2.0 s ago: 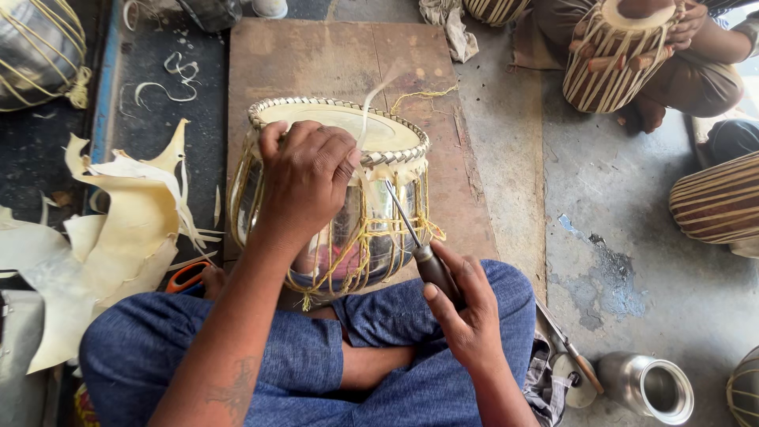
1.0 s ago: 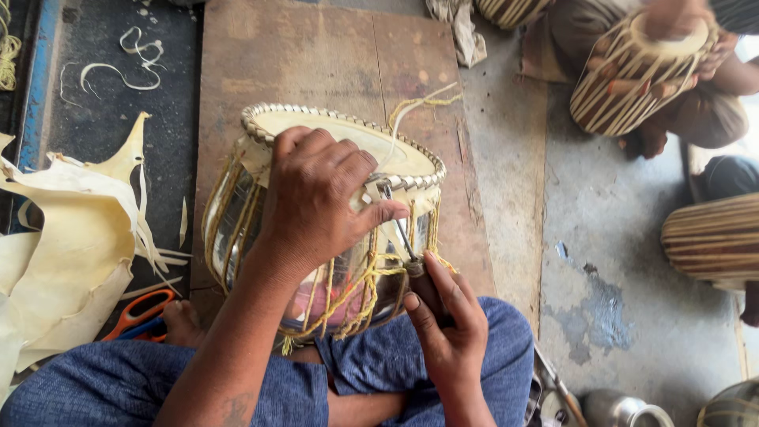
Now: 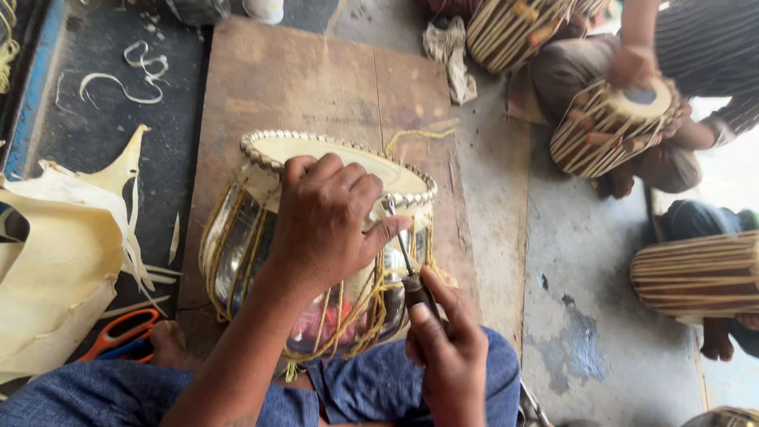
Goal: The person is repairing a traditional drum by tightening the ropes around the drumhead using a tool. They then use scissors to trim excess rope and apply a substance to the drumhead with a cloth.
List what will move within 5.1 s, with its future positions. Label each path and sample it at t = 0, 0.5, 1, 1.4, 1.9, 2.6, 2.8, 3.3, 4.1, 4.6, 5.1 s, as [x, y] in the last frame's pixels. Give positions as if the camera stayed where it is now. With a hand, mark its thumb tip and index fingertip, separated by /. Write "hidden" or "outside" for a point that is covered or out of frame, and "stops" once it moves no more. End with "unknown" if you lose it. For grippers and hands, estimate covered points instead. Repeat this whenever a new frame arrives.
metal tabla drum with cream head: [323, 237] [322, 234] [329, 284] [336, 326] [332, 323] [342, 337] [346, 337] [345, 319] [340, 318] [339, 316] [337, 310]
awl with dark wooden handle: [415, 287] [411, 279] [421, 390] outside outside stops
thin pale rawhide strip: [411, 153] [411, 153] [411, 153] [411, 153] [406, 376] [385, 377] [384, 388] [391, 372] [392, 366] stops
left hand: [407, 221]/[370, 198] [409, 216]/[372, 195] [396, 294]/[379, 281] [397, 388]/[390, 360] [383, 400]/[401, 391] [388, 412]/[404, 410] [392, 413]/[399, 420] [402, 403]/[399, 398] [379, 388]/[377, 396] [392, 395]/[387, 394] [393, 403]/[393, 379]
right hand: [418, 312]/[426, 274] [424, 306]/[420, 273] [429, 411]/[409, 346] [361, 426]/[392, 372] [471, 376]/[431, 376] [408, 402]/[408, 393] [410, 412]/[414, 398] [409, 397]/[416, 387] [420, 392]/[423, 383] [403, 392]/[406, 377] [407, 394]/[412, 381]

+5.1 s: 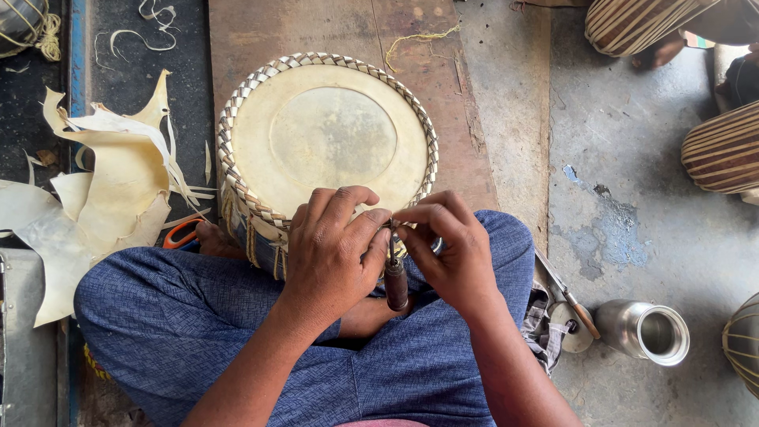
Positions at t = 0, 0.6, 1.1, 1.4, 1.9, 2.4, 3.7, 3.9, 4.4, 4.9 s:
metal tabla drum with cream head: [326, 160] [321, 163] [313, 146] [323, 140] [337, 131] [326, 159] [339, 167] [338, 166] [337, 163] [338, 155]
awl with dark wooden handle: [395, 275] [395, 275] [376, 244] [377, 204] [416, 189] [399, 297] [390, 297] stops
thin pale rawhide strip: [391, 225] [395, 230] [356, 165] [356, 108] hidden hidden [407, 291] [422, 263] [404, 250] [394, 252]
left hand: [386, 236]/[383, 216] [387, 243]/[379, 212] [364, 172]/[361, 146] [366, 120]/[365, 96] [402, 98]/[399, 88] [350, 172]/[362, 154] [395, 242]/[403, 222] [393, 244]/[401, 216] [391, 241]/[395, 213] [392, 231]/[399, 203]
right hand: [401, 231]/[402, 218] [408, 233]/[415, 224] [373, 259]/[366, 221] [375, 224]/[365, 179] [402, 227]/[430, 174] [409, 308]/[395, 287] [409, 275]/[426, 269] [437, 290]/[447, 285] [407, 266]/[421, 260] [410, 250]/[419, 261]

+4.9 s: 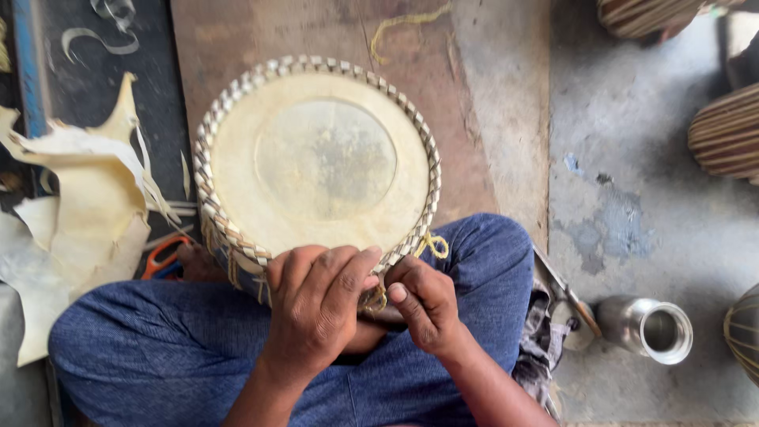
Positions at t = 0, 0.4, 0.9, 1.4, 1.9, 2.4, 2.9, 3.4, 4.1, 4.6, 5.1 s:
metal tabla drum with cream head: [315, 178] [313, 182] [305, 183] [290, 188] [369, 159] [376, 163] stops
orange-handled scissors: [165, 257] [165, 257] [165, 257] [165, 257] [165, 257] [165, 257] [165, 257] [165, 257] [201, 261] [122, 282] [262, 296]
thin pale rawhide strip: [379, 288] [393, 279] [385, 292] [379, 304] stops
left hand: [373, 274]/[376, 248] [371, 279]/[369, 236] [362, 281]/[357, 250] [300, 300]/[292, 293] [363, 256]/[333, 251] [347, 301]/[342, 258] [159, 271]/[165, 271] [173, 307]/[170, 304] [161, 296]/[153, 291] [131, 307]/[121, 297] [279, 306]/[270, 251]
right hand: [395, 286]/[407, 294] [392, 310]/[409, 302] [366, 309]/[379, 304] [528, 279]/[524, 267] [575, 284]/[591, 272] [546, 246]/[570, 231] [530, 243]/[533, 236] [513, 256]/[507, 256] [524, 271]/[515, 266] [505, 253]/[496, 249] [436, 372]/[418, 364]

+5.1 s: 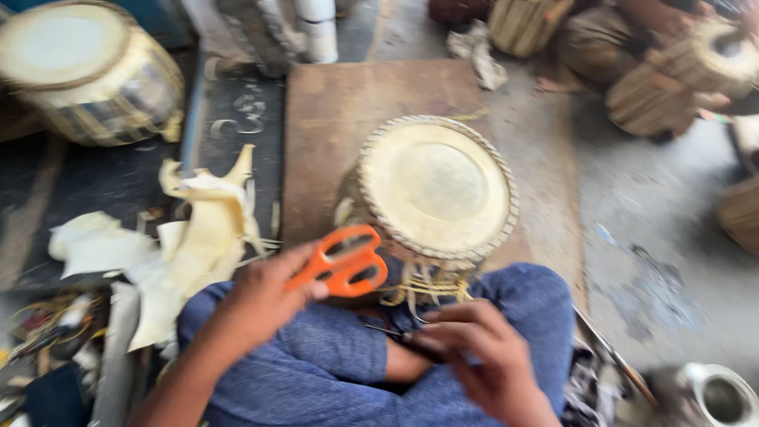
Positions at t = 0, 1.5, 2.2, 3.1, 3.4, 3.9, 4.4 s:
orange-handled scissors: [311, 270] [404, 291] [428, 297] [421, 304] [420, 304] [395, 285] [414, 299]
thin pale rawhide strip: [413, 302] [413, 302] [361, 282] [348, 238] [350, 237] [354, 239] [325, 225]
left hand: [320, 285]/[318, 242] [351, 248]/[320, 191] [360, 249]/[360, 249] [353, 235]/[352, 244] [351, 237]/[353, 239] [348, 240]/[355, 244] [322, 228]/[332, 238]
right hand: [446, 344]/[433, 329] [403, 342]/[390, 317] [425, 354]/[419, 329] [423, 354]/[420, 333] [421, 353]/[424, 337] [391, 322]/[402, 315] [413, 346]/[415, 337]

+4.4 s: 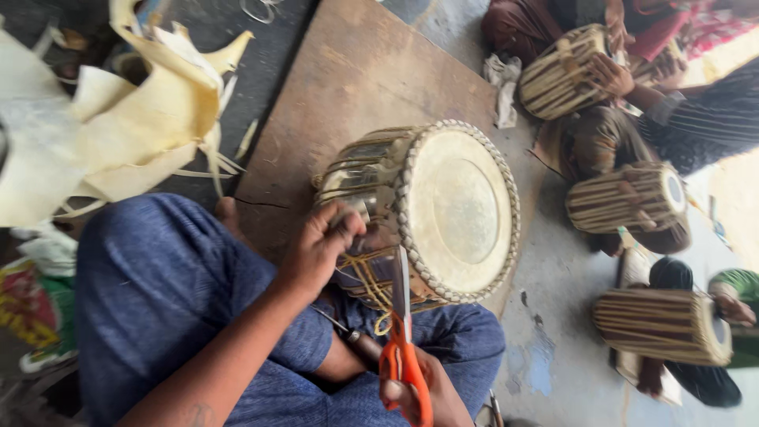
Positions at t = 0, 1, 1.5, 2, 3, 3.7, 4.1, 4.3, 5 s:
orange-handled scissors: [402, 332] [406, 335] [406, 336] [398, 331] [394, 331] [414, 349] [455, 288] [470, 288] [456, 277]
left hand: [361, 219]/[359, 232] [393, 252]/[389, 243] [389, 251]/[386, 240] [390, 252]/[391, 241] [389, 250]/[388, 238] [390, 254]/[387, 240] [383, 258]/[383, 243] [382, 259]/[378, 246] [379, 259]/[373, 246]
right hand: [394, 387]/[381, 367] [399, 381]/[393, 368] [395, 382]/[391, 367] [382, 375]/[385, 356] [379, 373]/[375, 362] [390, 397]/[391, 369] [419, 317]/[437, 314] [434, 304]/[460, 303] [424, 305]/[457, 311]

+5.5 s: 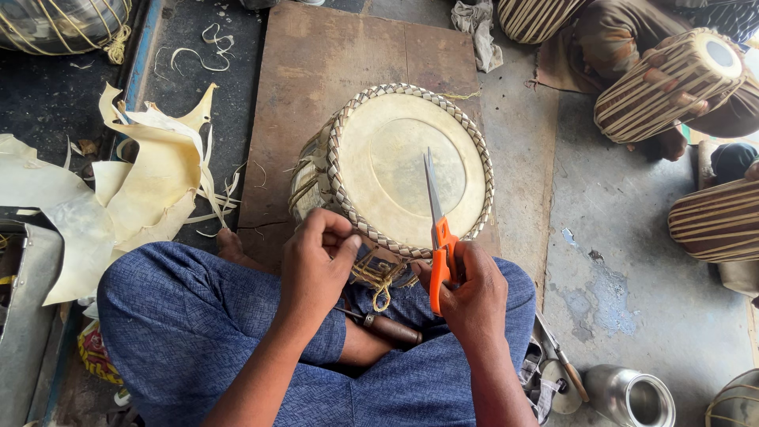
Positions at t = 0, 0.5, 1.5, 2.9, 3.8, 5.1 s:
orange-handled scissors: [441, 235] [440, 233] [393, 235] [396, 309] [400, 316] [405, 311]
left hand: [357, 237]/[346, 231] [359, 242]/[350, 228] [322, 225]/[318, 230] [336, 231]/[332, 241] [346, 227]/[341, 212] [299, 191]/[295, 206]
right hand: [413, 268]/[451, 268] [416, 268]/[452, 259] [415, 286]/[426, 274] [380, 351]/[397, 340] [386, 359]/[393, 349] [382, 360]/[400, 333]

